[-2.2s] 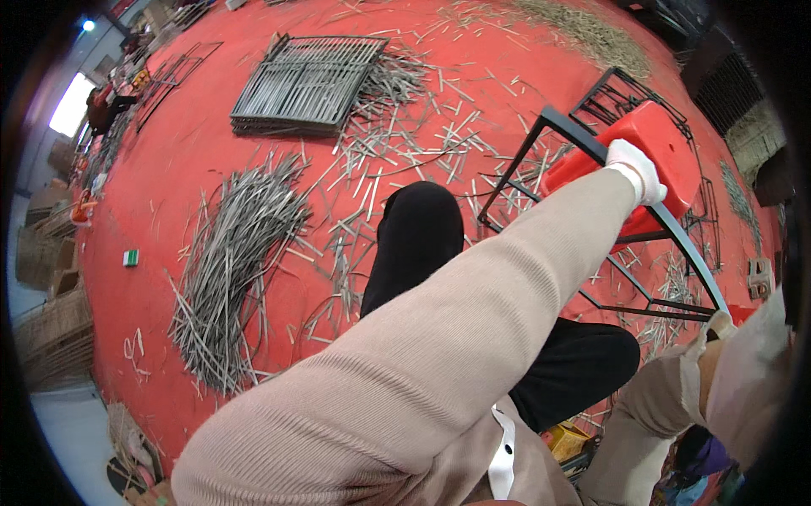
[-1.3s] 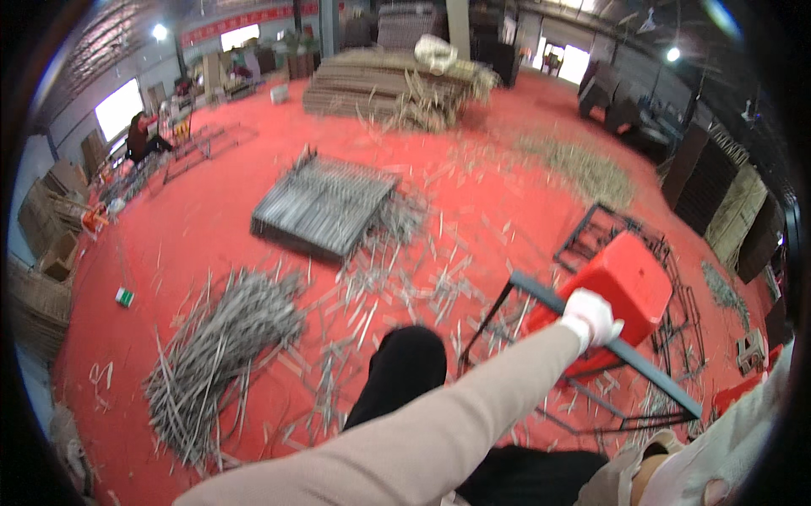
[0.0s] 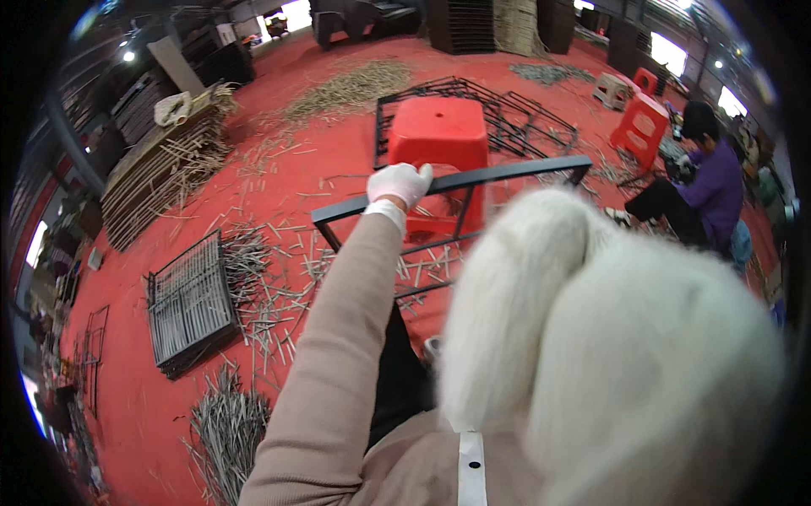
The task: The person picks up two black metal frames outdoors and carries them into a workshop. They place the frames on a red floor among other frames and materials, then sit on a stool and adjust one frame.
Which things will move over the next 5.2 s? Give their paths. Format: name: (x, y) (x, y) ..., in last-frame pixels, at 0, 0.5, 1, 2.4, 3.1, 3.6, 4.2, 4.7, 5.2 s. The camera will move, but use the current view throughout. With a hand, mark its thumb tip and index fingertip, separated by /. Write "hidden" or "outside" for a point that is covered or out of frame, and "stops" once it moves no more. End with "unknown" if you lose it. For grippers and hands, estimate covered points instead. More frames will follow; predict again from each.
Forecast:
black metal frame: (437, 228) (459, 214) (453, 194) (465, 205) (459, 216) stops
left hand: (427, 167)/(413, 183) (392, 163)/(375, 179) (375, 149)/(362, 167) (404, 166)/(387, 182) stops

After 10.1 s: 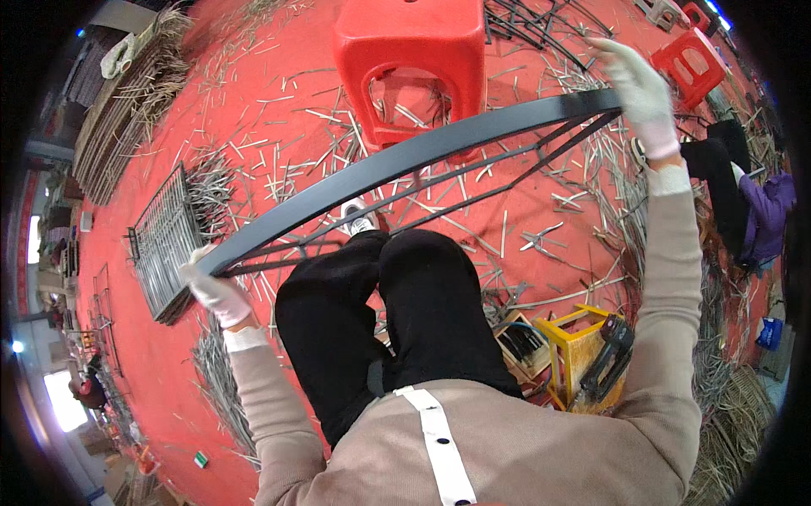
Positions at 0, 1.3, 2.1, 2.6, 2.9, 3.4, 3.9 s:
black metal frame: (416, 180) (364, 203) (381, 158) (372, 153) (372, 153) (353, 156) (390, 150)
red plastic stool: (412, 61) (566, 83) (547, 152) stops
black pneumatic staple gun: (606, 361) (606, 361) (606, 361) (606, 361) (606, 361) (612, 346) (493, 311)
short gray rattan strip: hidden hidden hidden hidden hidden (265, 276) (190, 222)
left hand: (179, 267)/(213, 253) (146, 299)/(159, 294) (186, 241)/(220, 238) (191, 291)/(183, 281) (402, 268)/(407, 248) (279, 290)/(286, 277) (217, 239)/(215, 231)
right hand: (615, 60)/(599, 42) (626, 111)/(624, 111) (501, 147)/(499, 146) (493, 258)/(496, 260) (456, 270)/(455, 266) (593, 361)/(615, 349) (505, 297)/(510, 303)

